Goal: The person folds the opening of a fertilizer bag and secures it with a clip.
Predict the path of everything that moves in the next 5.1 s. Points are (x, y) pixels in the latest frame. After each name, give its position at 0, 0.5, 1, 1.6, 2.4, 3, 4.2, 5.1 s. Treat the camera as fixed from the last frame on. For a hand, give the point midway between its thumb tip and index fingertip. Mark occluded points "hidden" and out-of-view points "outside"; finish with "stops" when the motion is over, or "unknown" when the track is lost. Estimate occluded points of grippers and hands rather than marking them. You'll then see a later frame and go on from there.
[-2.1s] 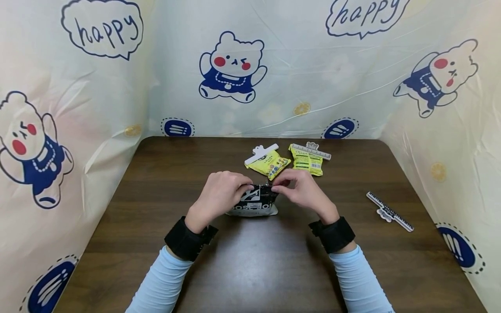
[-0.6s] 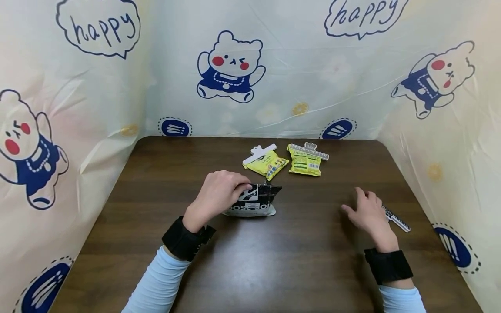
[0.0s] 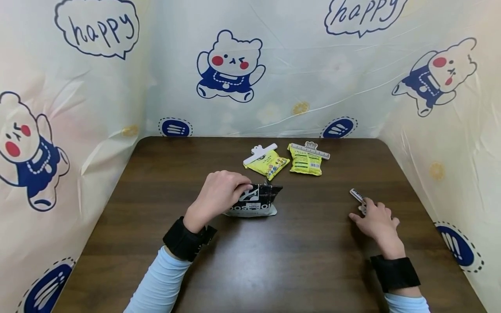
long white and black clip: (369, 208) (357, 209) (341, 211) (314, 193) (302, 189) (290, 188) (285, 188) (280, 187)
right hand: (353, 208) (346, 211) (333, 205) (310, 194) (295, 192) (284, 190) (280, 189) (273, 188)

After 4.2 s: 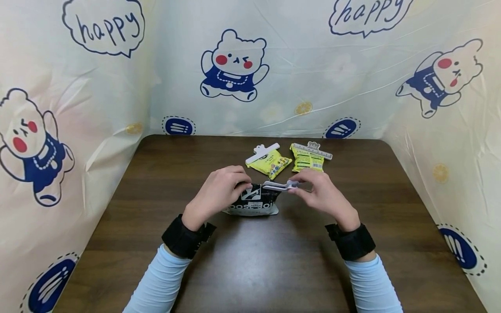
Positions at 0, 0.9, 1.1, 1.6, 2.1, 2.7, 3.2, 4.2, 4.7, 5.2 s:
long white and black clip: (288, 187) (284, 186) (284, 186) (285, 186) (284, 186) (278, 187) stops
left hand: (244, 186) (244, 186) (243, 186) (238, 185) (238, 185) (241, 187) (237, 186) (235, 188) (231, 188) (229, 188)
right hand: (282, 189) (276, 188) (276, 187) (276, 187) (276, 186) (271, 187) (270, 187) (268, 188) stops

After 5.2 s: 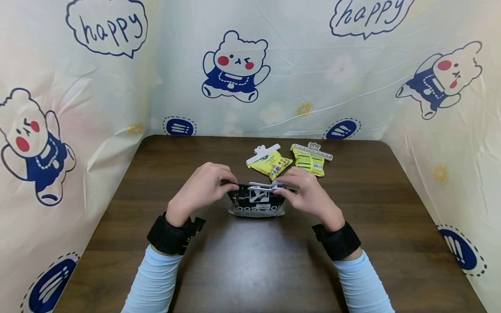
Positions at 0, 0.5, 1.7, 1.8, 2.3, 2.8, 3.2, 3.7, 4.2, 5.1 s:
long white and black clip: (276, 186) (272, 186) (268, 187) (268, 187) (269, 185) (267, 182) (263, 183) (262, 185) (262, 186) (253, 182)
left hand: (230, 188) (231, 188) (230, 189) (229, 188) (229, 186) (227, 182) (227, 180) (250, 199) (262, 222) (251, 215)
right hand: (267, 188) (264, 188) (260, 188) (262, 188) (276, 190) (273, 187) (270, 187) (264, 190) (266, 192) (259, 205)

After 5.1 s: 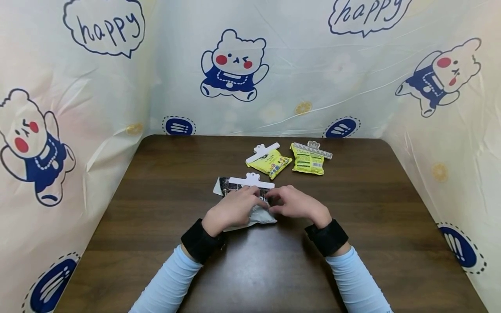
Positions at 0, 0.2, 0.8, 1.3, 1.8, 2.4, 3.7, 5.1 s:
black and gray fertilizer bag: (247, 203) (243, 201) (242, 199) (241, 198) (240, 196) (224, 184) (220, 178) (217, 167)
long white and black clip: (252, 182) (249, 179) (247, 178) (247, 177) (245, 176) (229, 166) (225, 162) (224, 149)
left hand: (250, 214) (247, 211) (245, 217) (240, 208) (241, 202) (225, 187) (233, 200) (234, 186)

